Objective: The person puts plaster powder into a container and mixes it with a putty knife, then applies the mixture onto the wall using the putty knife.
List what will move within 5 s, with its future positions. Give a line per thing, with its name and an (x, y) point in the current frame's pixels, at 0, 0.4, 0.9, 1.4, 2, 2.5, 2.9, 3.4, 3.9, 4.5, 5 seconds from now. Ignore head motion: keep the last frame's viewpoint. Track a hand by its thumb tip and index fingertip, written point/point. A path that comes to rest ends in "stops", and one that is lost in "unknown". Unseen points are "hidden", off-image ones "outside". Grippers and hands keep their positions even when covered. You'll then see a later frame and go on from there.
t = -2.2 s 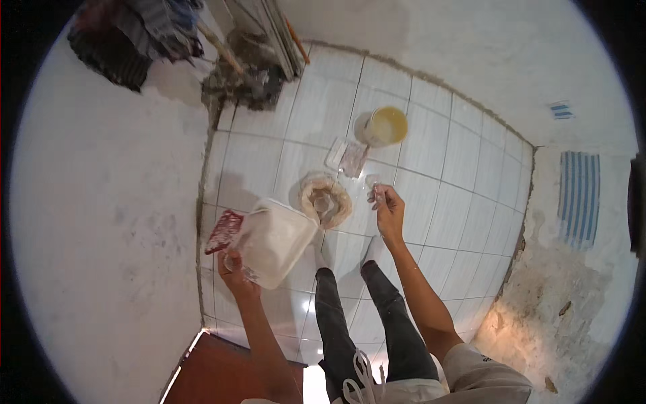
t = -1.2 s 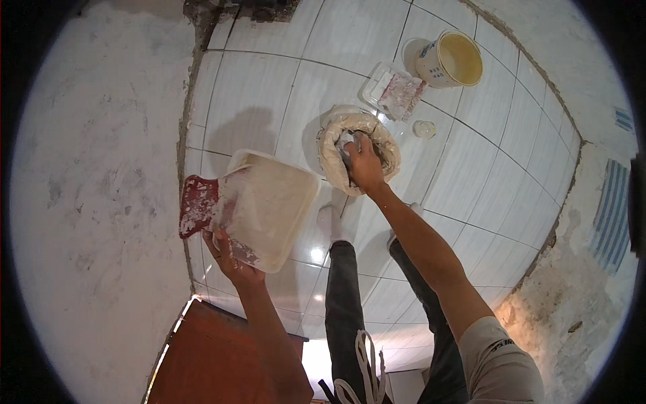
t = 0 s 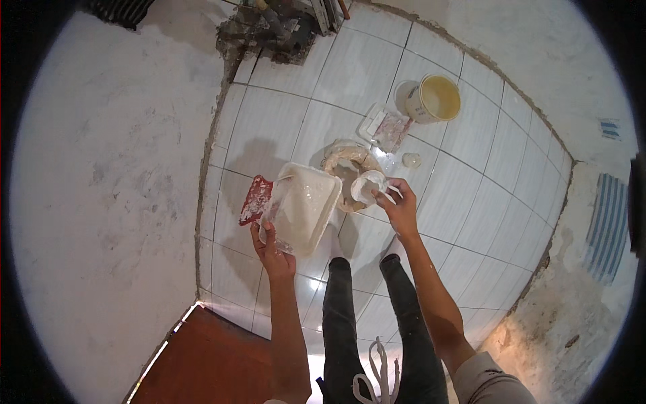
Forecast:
white rectangular plastic mixing tray: (303, 209) (316, 207) (333, 218) (336, 227) (337, 225) (327, 228) (314, 223) (293, 233) (399, 360) hidden hidden
red plaster-stained putty knife: (257, 200) (276, 193) (298, 196) (299, 207) (296, 208) (293, 206) (270, 210) (247, 218) (404, 333) hidden hidden
small white plastic scoop cup: (368, 188) (372, 194) (362, 205) (377, 212) (370, 239) (364, 212) (378, 189) (352, 194) (352, 194) hidden hidden
left hand: (269, 224)/(260, 218) (280, 221)/(279, 215) (302, 226)/(300, 218) (302, 236)/(302, 230) (299, 238)/(296, 229) (296, 234)/(293, 228) (278, 239)/(272, 230) (254, 245)/(250, 241) (354, 341)/(355, 314) unknown
right hand: (374, 195)/(384, 184) (365, 224)/(383, 202) (351, 240)/(362, 218) (370, 241)/(382, 228) (357, 272)/(363, 259) (359, 235)/(375, 226) (396, 196)/(397, 184) (360, 207)/(359, 203) (460, 354)/(494, 319) unknown

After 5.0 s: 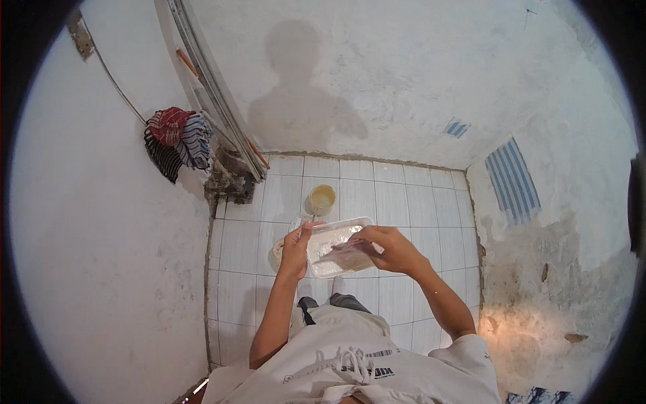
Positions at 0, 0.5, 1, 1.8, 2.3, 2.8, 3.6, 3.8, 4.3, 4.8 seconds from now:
white rectangular plastic mixing tray: (339, 246) (337, 254) (332, 257) (337, 263) (335, 266) (335, 262) (334, 256) (334, 254) (332, 247) (333, 253)
red plaster-stained putty knife: (346, 252) (333, 256) (329, 273) (331, 276) (324, 276) (325, 268) (328, 256) (327, 257) (330, 265) (331, 259)
left hand: (308, 222)/(324, 225) (308, 222)/(324, 227) (302, 225)/(319, 230) (310, 231)/(324, 237) (310, 231)/(325, 238) (309, 228)/(325, 234) (307, 221)/(324, 230) (307, 220)/(323, 229) stops
right hand: (364, 251)/(356, 239) (348, 249)/(344, 242) (347, 273)/(339, 262) (351, 276)/(346, 267) (341, 278)/(333, 269) (344, 264)/(336, 255) (348, 252)/(340, 243) (346, 255)/(337, 245) (351, 266)/(347, 257) (350, 255)/(346, 245)

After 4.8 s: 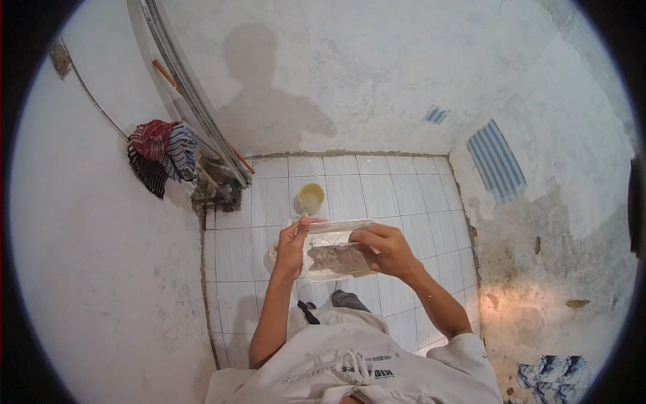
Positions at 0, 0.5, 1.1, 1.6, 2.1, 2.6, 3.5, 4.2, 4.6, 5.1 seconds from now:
red plaster-stained putty knife: (338, 257) (336, 267) (341, 256) (342, 274) (341, 263) (345, 261) (343, 260) (338, 267) (329, 262) (340, 254)
right hand: (356, 249)/(352, 240) (356, 264)/(351, 254) (361, 251)/(355, 243) (359, 271)/(353, 263) (357, 260)/(351, 250) (369, 259)/(365, 248) (361, 258)/(354, 246) (353, 259)/(346, 248) (349, 264)/(339, 253) (361, 250)/(355, 240)

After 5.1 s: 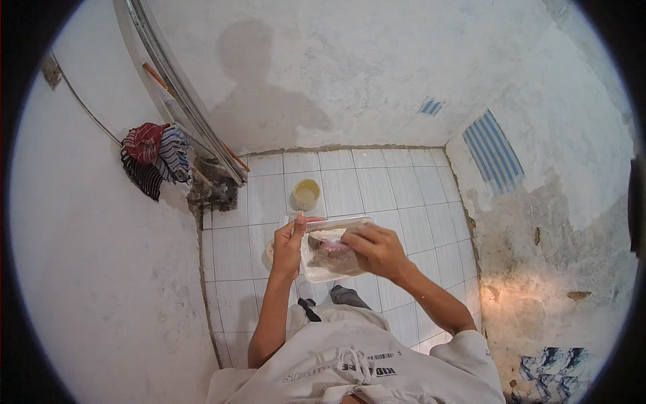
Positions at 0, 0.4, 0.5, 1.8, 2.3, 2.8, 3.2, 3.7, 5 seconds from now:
white rectangular plastic mixing tray: (336, 249) (331, 242) (332, 241) (339, 241) (337, 242) (339, 247) (338, 247) (338, 248) (401, 253)
red plaster-stained putty knife: (332, 252) (336, 261) (332, 264) (336, 259) (332, 252) (339, 246) (330, 264) (340, 261) (405, 270)
left hand: (301, 216)/(319, 222) (293, 213)/(313, 219) (292, 212)/(312, 218) (306, 211)/(321, 217) (303, 212)/(319, 217) (308, 214)/(324, 221) (309, 218)/(324, 225) (303, 217)/(319, 223) (384, 214)/(391, 226)
right hand: (354, 248)/(347, 237) (357, 259)/(351, 251) (355, 259)/(348, 253) (357, 259)/(348, 249) (348, 249)/(341, 240) (358, 242)/(351, 232) (350, 264)/(342, 256) (362, 268)/(355, 258) (421, 272)/(421, 263)

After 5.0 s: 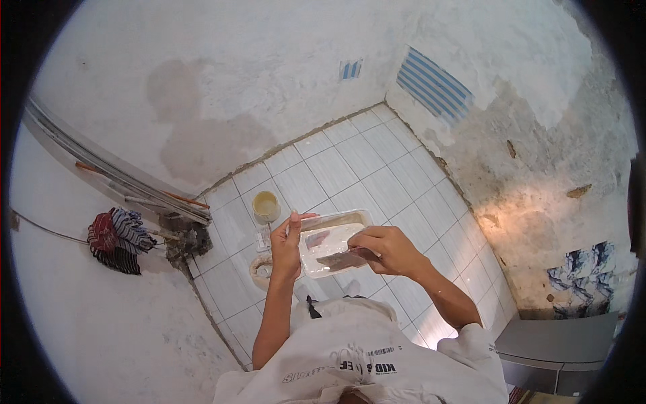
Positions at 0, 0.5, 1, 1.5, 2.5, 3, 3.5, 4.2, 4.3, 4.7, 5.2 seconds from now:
white rectangular plastic mixing tray: (334, 242) (356, 236) (362, 238) (362, 234) (358, 234) (359, 240) (355, 239) (354, 239) (355, 240) (355, 234) (351, 232)
red plaster-stained putty knife: (341, 260) (355, 255) (366, 246) (367, 236) (356, 249) (356, 258) (353, 253) (346, 265) (351, 261) (356, 249) (361, 243)
left hand: (294, 213)/(314, 218) (318, 207)/(335, 212) (327, 206)/(345, 213) (323, 204)/(341, 209) (317, 206)/(335, 211) (321, 208)/(338, 215) (319, 209)/(335, 214) (317, 208)/(334, 214) (319, 209)/(336, 216) (314, 210)/(332, 214) (311, 208)/(328, 211)
right hand: (362, 254)/(355, 246) (369, 249)/(365, 241) (381, 246)/(376, 230) (389, 234)/(384, 223) (378, 251)/(370, 242) (374, 257)/(365, 249) (377, 253)/(366, 244) (369, 266)/(357, 257) (373, 260)/(363, 251) (374, 246)/(364, 236) (385, 239)/(379, 226)

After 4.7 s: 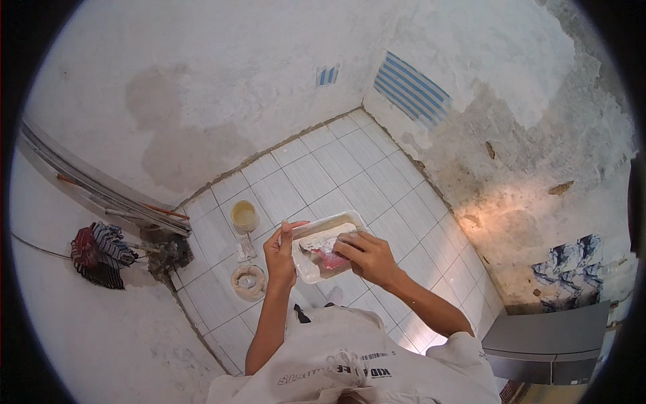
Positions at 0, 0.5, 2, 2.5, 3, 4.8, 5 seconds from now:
red plaster-stained putty knife: (329, 261) (334, 255) (327, 269) (332, 259) (336, 271) (325, 260) (319, 276)
left hand: (285, 224)/(304, 226) (282, 222)/(300, 223) (286, 222)/(306, 226) (293, 221)/(311, 227) (299, 222)/(315, 227) (293, 227)/(311, 232) (288, 228)/(306, 233)
right hand: (348, 257)/(337, 248) (359, 249)/(351, 237) (350, 262)/(344, 253) (351, 256)/(343, 246) (355, 266)/(347, 259) (348, 259)/(337, 248) (342, 276)/(330, 268)

